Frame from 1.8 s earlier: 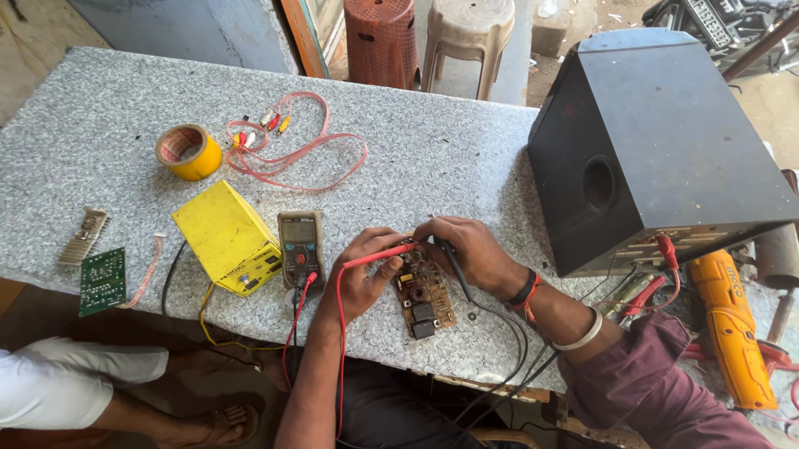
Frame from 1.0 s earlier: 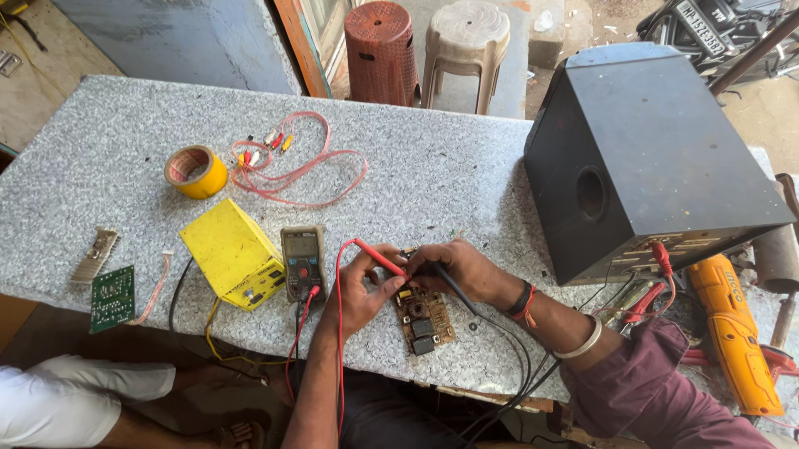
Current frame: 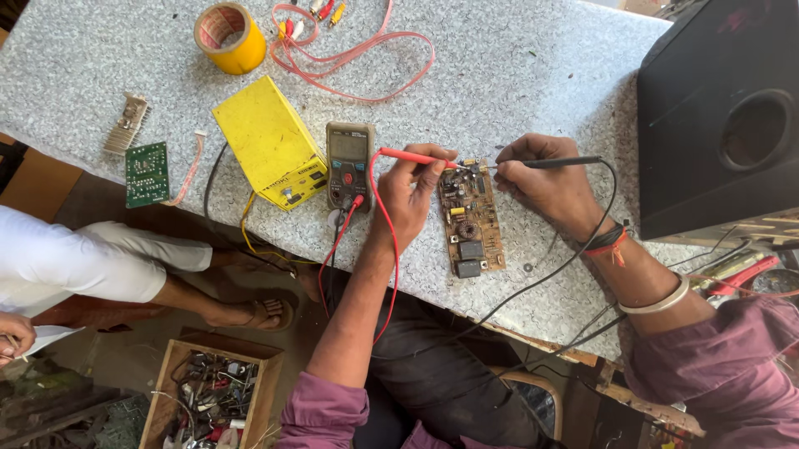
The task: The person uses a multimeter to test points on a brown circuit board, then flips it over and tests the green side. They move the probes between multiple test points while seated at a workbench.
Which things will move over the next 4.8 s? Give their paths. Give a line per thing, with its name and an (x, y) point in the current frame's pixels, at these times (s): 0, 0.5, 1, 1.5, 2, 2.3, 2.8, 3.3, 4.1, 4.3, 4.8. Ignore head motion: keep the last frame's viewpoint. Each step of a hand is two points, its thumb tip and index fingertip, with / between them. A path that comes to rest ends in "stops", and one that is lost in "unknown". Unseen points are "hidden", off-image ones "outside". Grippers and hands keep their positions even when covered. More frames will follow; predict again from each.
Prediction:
red multimeter probe: (416, 157) (466, 161) (466, 160) (453, 156) (447, 149) (446, 150) (449, 159) (441, 157) (422, 175) (413, 175) (405, 172)
black multimeter probe: (557, 162) (566, 166) (559, 164) (559, 166) (545, 163) (545, 166) (527, 173) (516, 172) (515, 195) (507, 203) (505, 205)
left hand: (443, 164)/(448, 156) (486, 167)/(480, 158) (483, 165)/(477, 159) (473, 157)/(469, 148) (465, 152)/(461, 148) (466, 155)/(460, 148) (465, 162)/(460, 152) (459, 158)/(453, 149) (457, 176)/(442, 169) (452, 178)/(441, 170) (450, 179)/(438, 170)
right hand: (503, 165)/(498, 167) (513, 164)/(498, 168) (511, 161)/(497, 163) (505, 147)/(514, 145) (498, 153)/(494, 151) (498, 152)/(493, 153) (492, 159)/(487, 158) (478, 163)/(481, 150) (466, 183)/(463, 167) (460, 193)/(459, 178) (462, 189)/(459, 174)

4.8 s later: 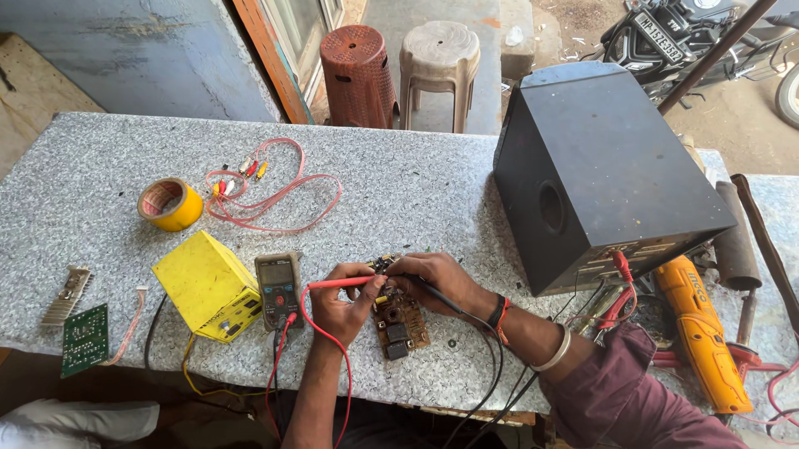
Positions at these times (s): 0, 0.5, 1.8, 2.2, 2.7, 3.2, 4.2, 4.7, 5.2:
red multimeter probe: (342, 282) (352, 289) (394, 247) (394, 242) (398, 234) (400, 243) (394, 247) stops
black multimeter probe: (436, 292) (434, 293) hidden (461, 236) (459, 239) (462, 244) (470, 251) (469, 251) (463, 254)
left hand: (383, 279)/(372, 274) (393, 285)/(385, 278) (421, 243)/(417, 229) (423, 244)/(421, 232) (418, 231)/(414, 225) (419, 241)/(413, 234) (425, 248)/(426, 240) stops
right hand: (396, 285)/(390, 273) (400, 289)/(394, 278) (444, 242)/(442, 227) (438, 245)/(434, 219) (434, 247)/(425, 221) (436, 253)/(429, 225) (434, 244)/(434, 231) (435, 246)/(430, 229) (431, 254)/(427, 235)

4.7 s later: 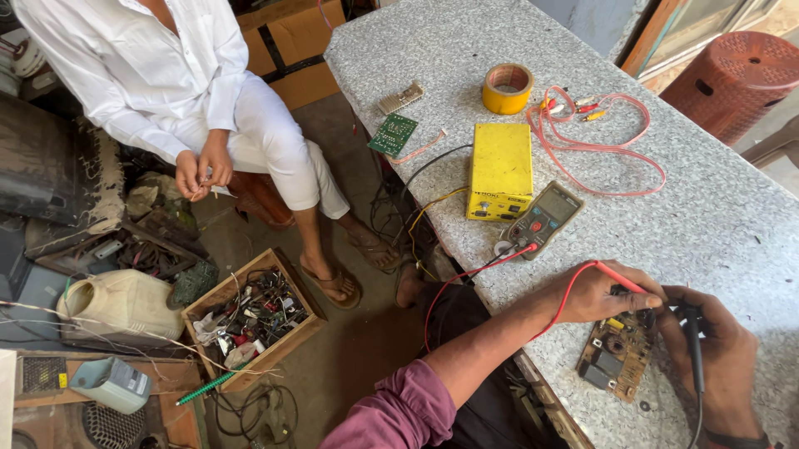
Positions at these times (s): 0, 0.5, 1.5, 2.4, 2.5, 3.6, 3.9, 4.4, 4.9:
red multimeter probe: (622, 279) (623, 282) (626, 288) (624, 288) (624, 288) (622, 288) (606, 289) (577, 282) (574, 280)
black multimeter probe: (694, 350) (689, 347) (693, 353) (690, 352) (690, 353) (689, 353) (674, 359) (644, 347) (638, 343)
left hand: (656, 309)/(660, 299) (654, 310)/(658, 301) (657, 315)/(659, 304) (654, 314)/(661, 302) (654, 314)/(661, 301) (654, 313)/(660, 301) (638, 313)/(642, 305) (618, 304)/(620, 297) (612, 302)/(615, 293)
right hand: (661, 312)/(673, 294) (655, 314)/(666, 296) (661, 322)/(668, 300) (656, 321)/(667, 298) (657, 322)/(668, 298) (658, 317)/(667, 296) (647, 322)/(649, 302) (620, 310)/(629, 291) (618, 311)/(625, 288)

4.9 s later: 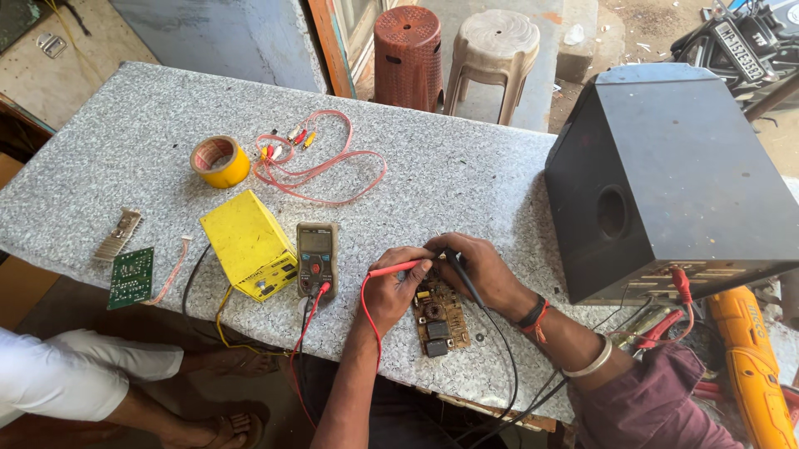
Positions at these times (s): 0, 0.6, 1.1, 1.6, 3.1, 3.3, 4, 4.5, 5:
red multimeter probe: (396, 268) (390, 268) (388, 269) (388, 269) (391, 266) (400, 262) (413, 234) stops
black multimeter probe: (464, 278) (461, 278) (460, 282) (460, 282) (467, 271) (482, 256) (472, 214) (502, 243) (495, 240)
left hand: (429, 264)/(428, 254) (425, 264)/(425, 255) (422, 264)/(422, 254) (423, 266)/(423, 255) (426, 261)/(425, 250) (431, 256)/(430, 247) (437, 229)/(434, 221) stops
right hand: (438, 266)/(430, 247) (433, 265)/(424, 247) (433, 265)/(423, 247) (432, 265)/(422, 248) (432, 254)/(437, 218) (445, 251)/(454, 206) (480, 222)/(466, 196) (478, 225)/(476, 195) (473, 224)/(467, 200)

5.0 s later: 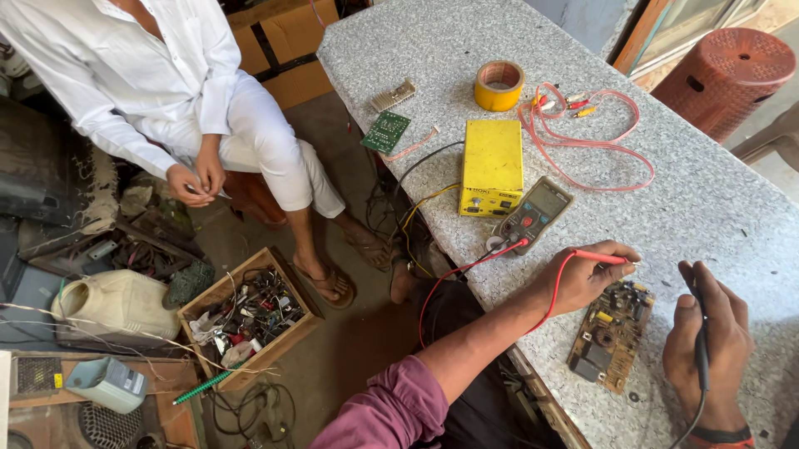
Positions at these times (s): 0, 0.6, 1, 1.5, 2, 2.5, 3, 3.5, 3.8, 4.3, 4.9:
red multimeter probe: (601, 257) (600, 258) (600, 258) (593, 261) (556, 257) (544, 257) (549, 262) stops
black multimeter probe: (699, 329) (691, 329) (701, 342) (704, 350) (660, 351) (634, 328) (620, 330) stops
left hand: (632, 272)/(635, 260) (632, 274)/(637, 261) (632, 274)/(636, 261) (625, 274)/(628, 263) (587, 269)/(592, 261) (583, 274)/(590, 266) (589, 284)/(597, 274) (592, 287)/(601, 277) stops
right hand: (688, 297)/(699, 270) (676, 295)/(683, 271) (678, 294)/(669, 276) (677, 298)/(653, 282) (638, 296)/(617, 287) (616, 283)/(628, 261) (602, 291)/(614, 267) stops

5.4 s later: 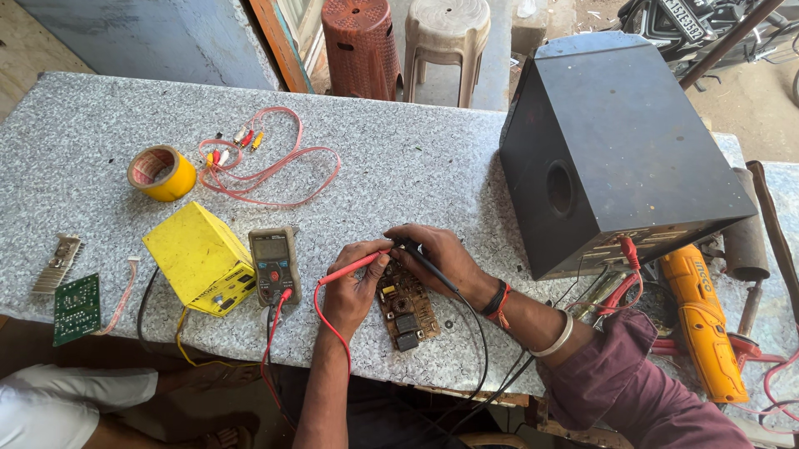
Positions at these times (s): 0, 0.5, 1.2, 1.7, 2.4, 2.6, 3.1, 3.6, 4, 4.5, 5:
red multimeter probe: (351, 267) (352, 267) (351, 267) (351, 268) (351, 267) (352, 267) (352, 267) (352, 268) (353, 267) (357, 263) (369, 251)
black multimeter probe: (431, 267) (430, 266) (431, 266) (431, 267) (430, 266) (430, 266) (431, 266) (430, 267) (430, 266) (433, 264) (447, 248)
left hand: (388, 258)/(388, 243) (388, 258)/(387, 244) (389, 257)/(389, 243) (389, 257)/(389, 244) (389, 257)/(389, 243) (389, 257)/(388, 244) (390, 257)/(388, 243) (389, 258)/(389, 243) (389, 258)/(389, 243) (392, 252)/(391, 240) (403, 244)/(401, 235)
right hand: (396, 255)/(388, 233) (396, 255)/(388, 234) (395, 255)/(388, 233) (396, 254)/(388, 233) (398, 256)/(388, 233) (398, 256)/(388, 234) (398, 255)/(389, 233) (398, 256)/(389, 233) (399, 255)/(389, 234) (402, 253)/(394, 231) (415, 245)/(407, 228)

